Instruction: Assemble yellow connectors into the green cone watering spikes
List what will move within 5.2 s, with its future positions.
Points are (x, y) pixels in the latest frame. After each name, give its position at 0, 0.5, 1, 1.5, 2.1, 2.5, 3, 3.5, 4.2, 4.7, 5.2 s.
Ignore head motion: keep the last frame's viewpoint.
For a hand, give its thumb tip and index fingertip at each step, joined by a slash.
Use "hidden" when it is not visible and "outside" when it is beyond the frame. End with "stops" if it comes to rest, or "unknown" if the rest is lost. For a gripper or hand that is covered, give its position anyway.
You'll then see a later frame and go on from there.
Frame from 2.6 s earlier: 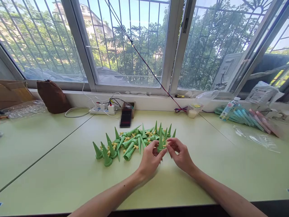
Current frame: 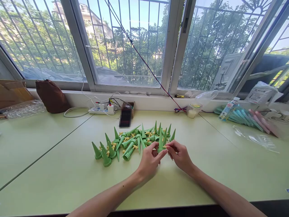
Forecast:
green cone watering spike: (161, 145) (163, 148) (162, 147) (165, 143) (162, 148) (165, 154) (164, 148) stops
left hand: (167, 150)/(162, 150) (168, 155)/(164, 150) (167, 152)/(164, 149) (167, 150)/(162, 141) (163, 144)/(161, 147) (165, 150)/(163, 147) (162, 153)/(168, 150) (168, 154)/(164, 145) (161, 142)/(161, 146) (165, 154)/(162, 142) (162, 154)/(162, 146)

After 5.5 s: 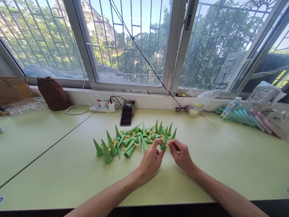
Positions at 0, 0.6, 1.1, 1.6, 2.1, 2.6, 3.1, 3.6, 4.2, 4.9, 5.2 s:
green cone watering spike: (164, 145) (164, 147) (166, 154) (165, 149) (165, 147) (165, 149) (165, 148) (165, 149) (164, 148) (161, 147) (161, 147)
left hand: (163, 150)/(163, 143) (165, 142)/(163, 148) (168, 152)/(163, 148) (165, 153)/(167, 154) (165, 153)/(165, 145) (165, 142)/(166, 157) (168, 152)/(162, 159) (166, 153)/(166, 158) (169, 151)/(164, 158) (163, 149)/(167, 148) (164, 149)/(168, 148)
right hand: (170, 144)/(169, 148) (170, 145)/(170, 149) (169, 145)/(170, 150) (169, 144)/(171, 150) (171, 143)/(171, 148) (170, 145)/(170, 150) (170, 146)/(171, 152) (168, 146)/(169, 152) (168, 147)/(169, 152) (167, 150)/(167, 151) (167, 150)/(167, 153)

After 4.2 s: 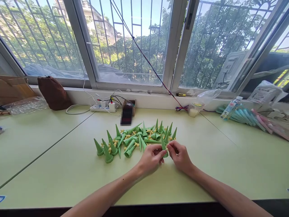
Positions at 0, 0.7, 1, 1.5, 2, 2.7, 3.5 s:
green cone watering spike: (164, 148) (161, 147) (161, 147) (161, 146) (147, 131) (156, 145) (159, 147)
yellow connector: (167, 148) (166, 146) (166, 146) (166, 146) (153, 129) (158, 138) (164, 148)
left hand: (169, 150)/(165, 157) (164, 149)/(167, 147) (164, 149)/(168, 148) (165, 149)/(168, 151) (153, 133)/(151, 131) (158, 150)/(155, 151) (164, 152)/(161, 137)
right hand: (168, 146)/(170, 151) (167, 149)/(167, 150) (167, 149)/(167, 152) (167, 150)/(167, 155) (161, 155)/(157, 151) (166, 153)/(167, 156) (170, 144)/(168, 144)

